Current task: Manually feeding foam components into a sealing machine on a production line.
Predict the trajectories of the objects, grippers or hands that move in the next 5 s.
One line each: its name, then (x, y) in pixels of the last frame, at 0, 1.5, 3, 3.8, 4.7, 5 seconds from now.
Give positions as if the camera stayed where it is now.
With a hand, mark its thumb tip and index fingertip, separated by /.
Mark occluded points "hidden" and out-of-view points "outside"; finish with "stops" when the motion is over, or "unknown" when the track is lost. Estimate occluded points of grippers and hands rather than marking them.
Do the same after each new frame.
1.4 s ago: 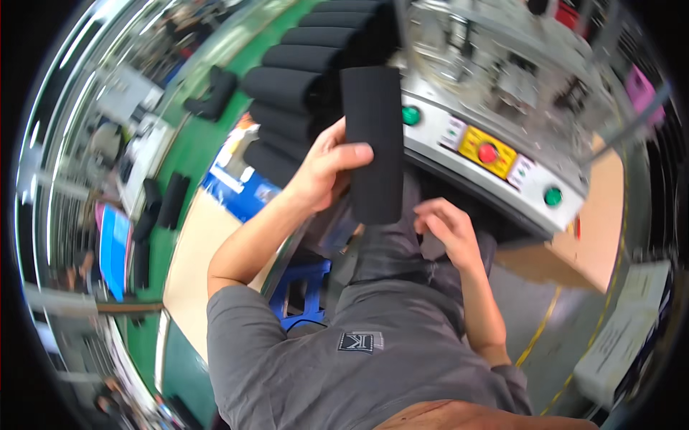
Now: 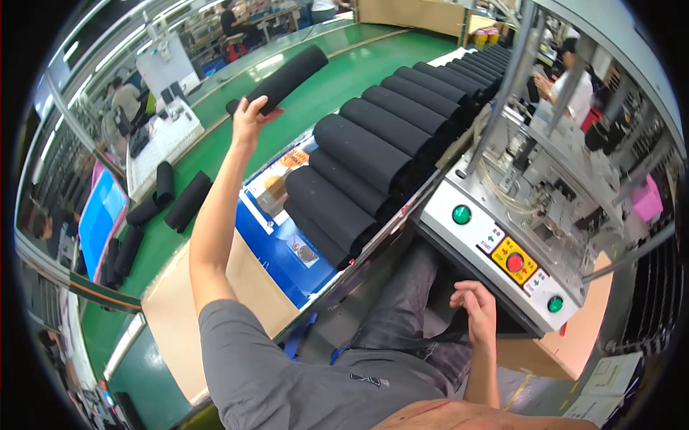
black foam sleeve: (278, 81) (589, 264) (565, 161) (565, 159) (573, 174) (573, 174)
black foam sleeve: hidden (481, 320) (406, 328) (408, 327) (445, 256) (456, 269)
left hand: (265, 103)/(265, 97) (447, 320)/(494, 292) (394, 339)/(417, 314) (394, 339)/(421, 313) (436, 274)/(440, 245) (448, 273)/(460, 251)
right hand: (467, 293)/(458, 286) (568, 291)/(600, 263) (568, 173)/(568, 147) (565, 170)/(565, 148) (571, 285)/(583, 271) (531, 301)/(528, 289)

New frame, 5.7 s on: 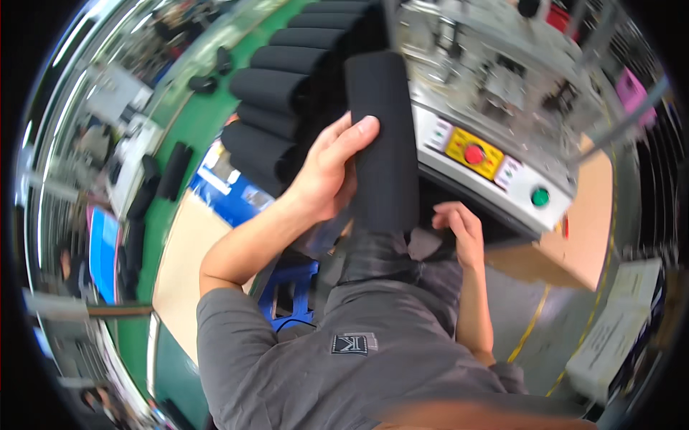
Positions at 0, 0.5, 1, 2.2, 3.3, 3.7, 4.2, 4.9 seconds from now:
black foam sleeve: (525, 51) (525, 51) (525, 51) (525, 51) (525, 51) (522, 45) (486, 85) (440, 245)
black foam sleeve: (382, 140) (264, 119) (253, 119) stops
black foam sleeve: (224, 60) (224, 60) (224, 60) (202, 54) (396, 212) (516, 242) (569, 168) (515, 42)
black foam sleeve: (202, 84) (202, 84) (202, 84) (200, 90) (175, 258) stops
left hand: (359, 116)/(382, 116) (246, 137)/(262, 97) (222, 79)/(218, 67) (191, 79)/(196, 80) (370, 195)/(365, 174) (509, 46)/(516, 27) (459, 107)/(466, 61) (423, 255)/(444, 224)
right hand: (449, 211)/(433, 212) (455, 206)/(440, 207) (437, 210)/(428, 212) (427, 225)/(424, 223) (372, 246)/(410, 195) (516, 270)/(509, 232) (543, 205)/(578, 167) (529, 58)/(520, 33)

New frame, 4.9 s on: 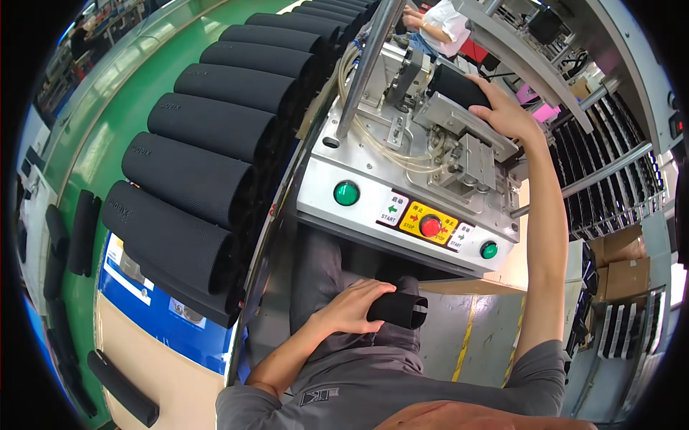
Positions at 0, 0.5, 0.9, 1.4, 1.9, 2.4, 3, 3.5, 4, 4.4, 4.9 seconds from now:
black foam sleeve: (392, 309) (387, 306) (392, 307) (386, 299) (360, 240) (359, 244) (366, 253) (368, 233) (372, 264) outside (314, 14)
black foam sleeve: (463, 91) (464, 91) (464, 93) (468, 92) (459, 91) (476, 104) stops
left hand: (378, 322)/(394, 290) (375, 319)/(388, 286) (376, 320)/(390, 287) (373, 311)/(387, 277) (345, 263)/(346, 227) (350, 247)/(355, 234) (356, 257)/(369, 253) (346, 226)/(361, 207) (345, 296)/(286, 94) outside (303, 18)/(318, 11)
right hand: (479, 111)/(470, 82) (476, 106)/(468, 77) (478, 111)/(468, 81) (476, 110)/(466, 80) (486, 107)/(497, 81) (472, 245)/(473, 226) (401, 266)/(394, 253) (425, 264)/(407, 263) (397, 292)/(384, 285) (403, 288)/(387, 285) (399, 285)/(385, 284)

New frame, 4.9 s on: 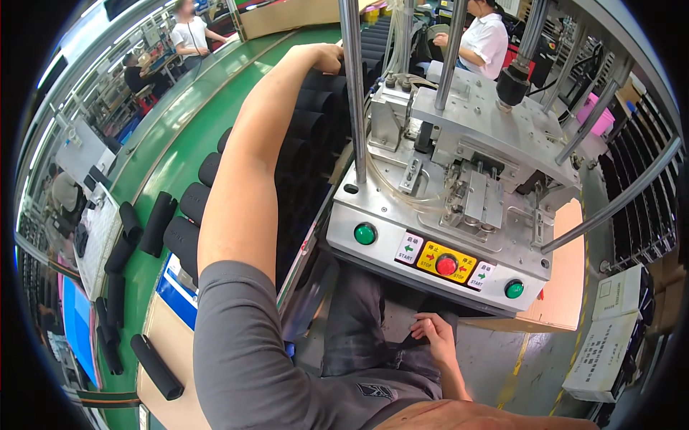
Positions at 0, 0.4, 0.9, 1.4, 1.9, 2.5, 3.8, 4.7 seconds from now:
black foam sleeve: (494, 132) (494, 132) (494, 132) (494, 132) (491, 133) (479, 149) (417, 339) (415, 331)
black foam sleeve: (157, 367) (157, 367) (157, 367) (224, 355) (469, 301) (529, 281) (481, 117) (471, 122)
left hand: (327, 70)/(341, 60) (336, 50)/(336, 43) (126, 311)/(105, 316) (193, 348)/(202, 347) (483, 152)/(505, 141) (476, 174)/(500, 137) (402, 350)/(415, 321) (396, 343)/(410, 308)
right hand: (427, 320)/(415, 317) (430, 311)/(421, 307) (407, 309)/(397, 304) (363, 346)/(335, 323) (454, 333)/(468, 288) (533, 304)/(537, 264) (495, 135)/(481, 103) (488, 137)/(479, 109)

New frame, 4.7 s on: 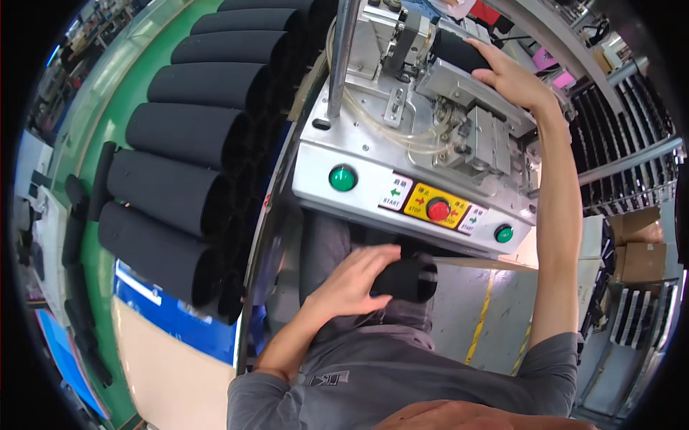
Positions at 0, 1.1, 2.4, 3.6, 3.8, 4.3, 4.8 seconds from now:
black foam sleeve: (401, 279) (342, 235) outside outside hidden hidden hidden
black foam sleeve: (461, 54) hidden hidden hidden (492, 71) stops
black foam sleeve: (102, 181) (102, 181) (102, 181) (102, 181) (107, 170) (121, 142) (250, 206)
left hand: (386, 297)/(398, 257) (367, 251)/(346, 230) outside outside outside (122, 167)/(107, 159) (113, 271)/(142, 212)
right hand: (479, 72)/(471, 42) (446, 256)/(433, 242) (409, 273)/(397, 271) (415, 262)/(406, 256) (415, 261)/(408, 254) (397, 262)/(390, 250) (399, 356)/(463, 271)

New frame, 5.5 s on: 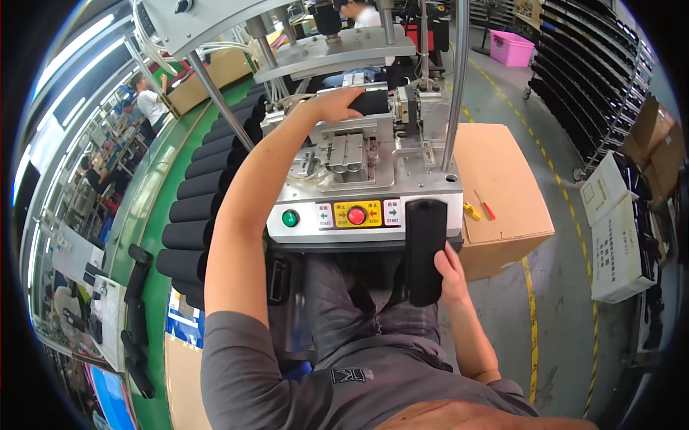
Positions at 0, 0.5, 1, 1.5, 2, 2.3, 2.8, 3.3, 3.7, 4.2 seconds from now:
black foam sleeve: (361, 103) (339, 266) (350, 284) (355, 284) (357, 288) (356, 283) (346, 277) (312, 252) (307, 258) (288, 241)
black foam sleeve: (425, 252) (347, 105) (346, 103) (348, 102) (346, 104) (347, 102) (337, 107) (346, 111) hidden hidden
left hand: (360, 116)/(364, 91) (343, 289)/(334, 250) (353, 301)/(349, 270) (358, 301)/(354, 270) (362, 306)/(358, 274) (362, 302)/(357, 270) (348, 296)/(344, 262) (314, 271)/(301, 246) (312, 264)/(297, 250) (267, 235)/(284, 225)
right hand: (432, 256)/(424, 235) (368, 124)/(362, 83) (369, 109)/(352, 88) (371, 107)/(354, 88) (367, 110)/(352, 89) (370, 108)/(356, 91) (358, 111)/(342, 92) (407, 148)/(404, 124) (410, 235)/(406, 221) (363, 270)/(353, 267)

